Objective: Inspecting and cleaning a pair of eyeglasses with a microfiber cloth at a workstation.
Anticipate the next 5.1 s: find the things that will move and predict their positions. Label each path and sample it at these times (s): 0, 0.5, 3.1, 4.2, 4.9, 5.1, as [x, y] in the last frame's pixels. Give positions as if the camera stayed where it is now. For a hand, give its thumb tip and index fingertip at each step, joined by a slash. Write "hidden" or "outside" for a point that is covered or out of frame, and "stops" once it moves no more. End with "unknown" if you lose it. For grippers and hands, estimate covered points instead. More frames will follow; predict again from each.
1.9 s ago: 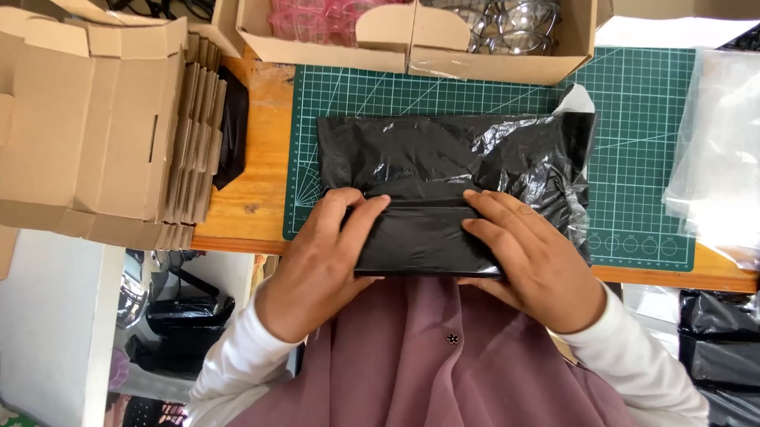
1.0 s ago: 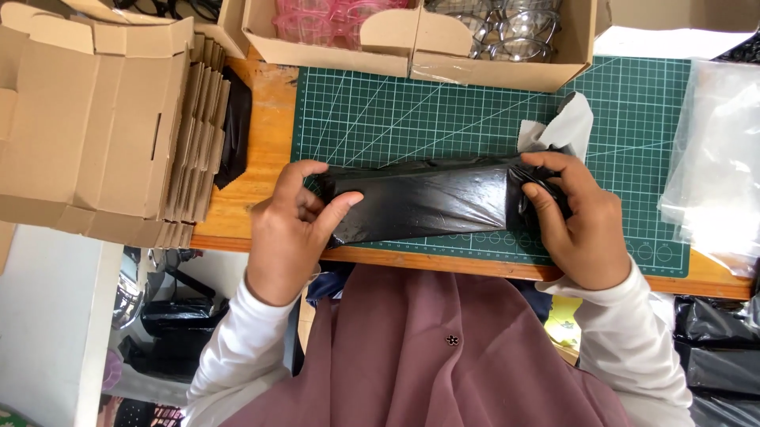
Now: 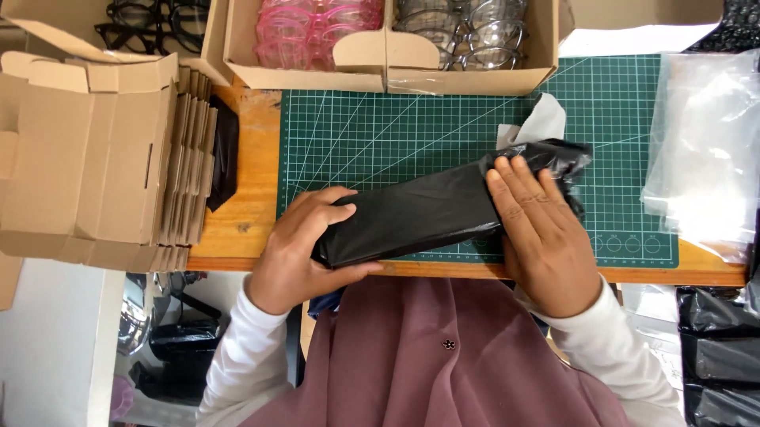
box wrapped in black plastic: [433, 209] [531, 230] hidden hidden hidden hidden
left hand: [378, 269]/[352, 213] [473, 294]/[432, 244] [461, 242]/[460, 230] [337, 227]/[330, 189] [310, 226]/[313, 193] [309, 227]/[304, 192]
right hand: [524, 212]/[491, 176] [607, 259]/[686, 195] [645, 225]/[639, 226] outside outside outside/[197, 1]

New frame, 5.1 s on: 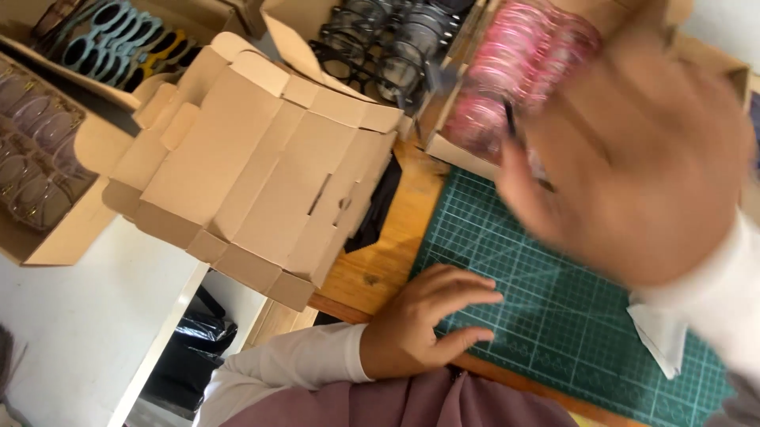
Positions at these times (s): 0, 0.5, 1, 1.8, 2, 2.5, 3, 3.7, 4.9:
black-framed eyeglasses: [487, 116] [666, 311] [677, 341] [662, 308] [673, 306] [678, 273] [693, 268] [668, 270] [681, 273]
left hand: [490, 335]/[499, 299] [588, 331]/[608, 268] [632, 290]/[688, 297] [623, 284]/[656, 298] [612, 294]/[625, 293] [609, 271]/[623, 277] [616, 254]/[627, 253] [614, 243]/[621, 231] [629, 313]/[649, 326]
right hand: [517, 114]/[550, 132] [674, 328]/[672, 324] [734, 318]/[728, 306] [696, 308]/[705, 299] [720, 298]/[711, 296] [738, 291]/outside outside [747, 309]/[742, 295] outside

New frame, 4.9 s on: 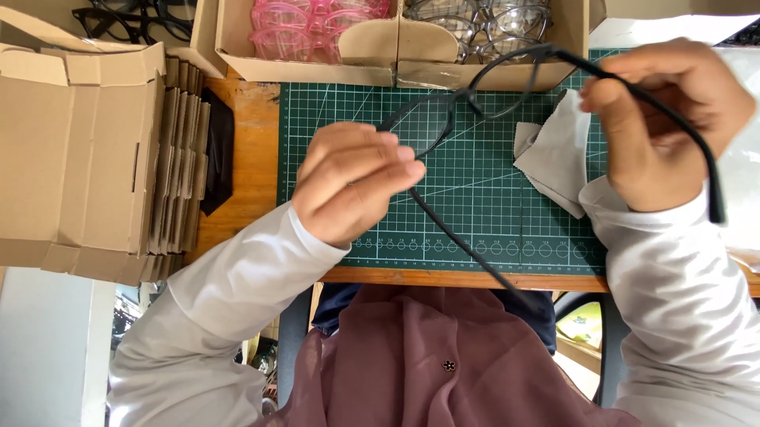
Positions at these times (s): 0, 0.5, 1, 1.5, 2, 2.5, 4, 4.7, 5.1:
black-framed eyeglasses: [463, 97] [469, 88] [472, 83] [467, 79] [470, 80] [483, 75] [498, 172] [483, 193] [479, 194]
left hand: [420, 164]/[419, 168] [371, 96]/[373, 96] [368, 117]/[373, 128] [374, 139]/[385, 151] [373, 141]/[385, 148] [383, 135]/[386, 146] [380, 115]/[393, 54] [384, 128]/[385, 45] [408, 172]/[410, 107]
right hand: [596, 78]/[613, 71] [573, 152]/[591, 155] [588, 133]/[592, 142] [622, 130]/[614, 146] [620, 126]/[630, 129] [642, 128]/[638, 146] [600, 89]/[580, 101] [604, 89]/[591, 107] [597, 93]/[604, 88]

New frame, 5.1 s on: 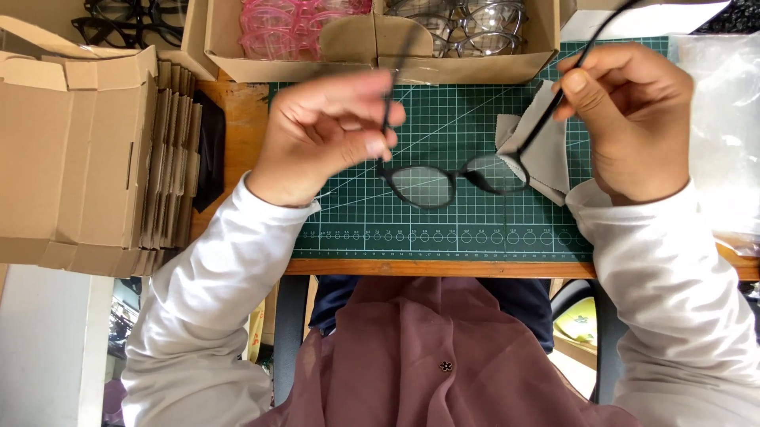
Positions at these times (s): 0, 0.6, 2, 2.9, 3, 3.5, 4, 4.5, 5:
black-framed eyeglasses: [458, 174] [443, 137] [484, 92] [446, 60] [443, 79] [490, 191] [505, 117] [495, 150] [510, 183]
left hand: [387, 152]/[386, 88] [417, 211]/[415, 187] [376, 117]/[388, 92] [335, 106]/[337, 99] [337, 104]/[340, 87] [355, 98]/[372, 63] [362, 64]/[370, 39] [372, 86]/[379, 47] [372, 124]/[369, 91]
right hand: [568, 74]/[575, 71] [494, 200]/[514, 154] [603, 230]/[607, 226] [623, 114]/[611, 92] [632, 94]/[612, 88] [596, 65]/[597, 45] [586, 55]/[566, 54] [610, 51]/[586, 43] [642, 65]/[608, 16]

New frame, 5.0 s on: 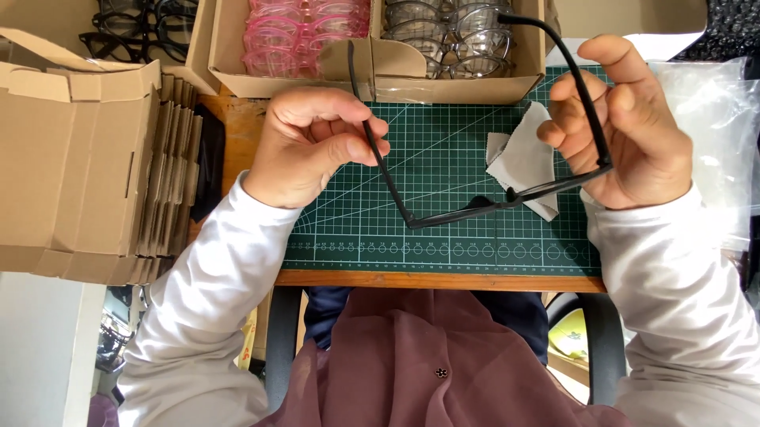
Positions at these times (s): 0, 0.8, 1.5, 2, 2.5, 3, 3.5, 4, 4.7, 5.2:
black-framed eyeglasses: [499, 204] [530, 186] [454, 120] [463, 109] [450, 92] [447, 79] [447, 86] [447, 90] [462, 109] [470, 81]
light grey microfiber cloth: [525, 160] [525, 160] [525, 160] [525, 160] [525, 160] [542, 178] [536, 136] [543, 160] [551, 138] [548, 114]
left hand: [368, 146]/[365, 116] [436, 233]/[435, 208] [375, 116]/[351, 123] [373, 101]/[373, 84] [360, 103]/[365, 87] [363, 105]/[364, 89] [357, 100]/[363, 87] [355, 97]/[358, 88] [366, 118]/[373, 106] [390, 129]/[386, 122]
right hand: [618, 98]/[587, 52] [502, 236]/[536, 160] [523, 202]/[532, 190] [569, 115]/[598, 94] [534, 142]/[511, 102] [577, 166]/[578, 154] [578, 114]/[570, 101] [560, 92]/[534, 108] [613, 63]/[552, 75] [590, 113]/[569, 65]

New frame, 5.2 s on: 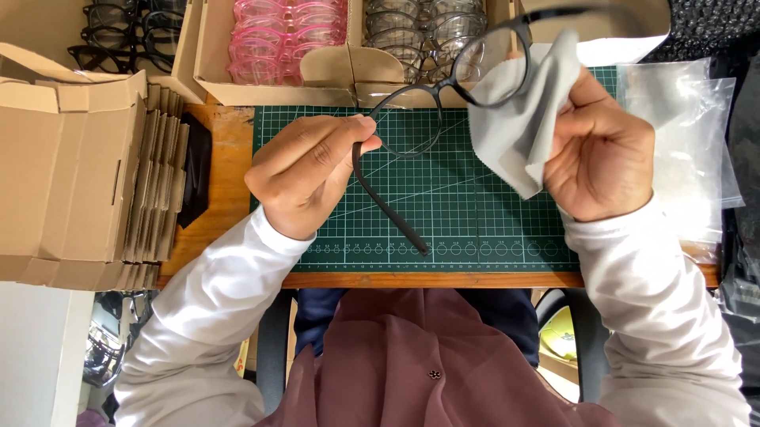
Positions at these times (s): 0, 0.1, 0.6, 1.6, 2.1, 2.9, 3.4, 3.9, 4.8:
black-framed eyeglasses: [444, 85] [446, 94] [434, 100] [468, 174] [448, 186] [451, 152] [460, 144] [465, 141] [482, 138]
light grey microfiber cloth: [522, 116] [521, 121] [523, 135] [503, 173] [479, 180] [479, 170] [478, 156] [501, 149] [532, 145]
left hand: [372, 133]/[365, 126] [370, 131]/[364, 124] [367, 133]/[367, 119] [429, 202]/[469, 173] [407, 214]/[458, 207] [411, 165]/[428, 133] [420, 164]/[427, 149] [407, 160]/[426, 150] [409, 162]/[426, 146]
right hand: [561, 114]/[540, 70] [566, 85]/[536, 72] [553, 89]/[551, 111] [498, 126]/[514, 109] [466, 151]/[459, 119] [478, 144]/[485, 92] [486, 142]/[515, 65] [485, 134]/[534, 62] [544, 101]/[584, 50]

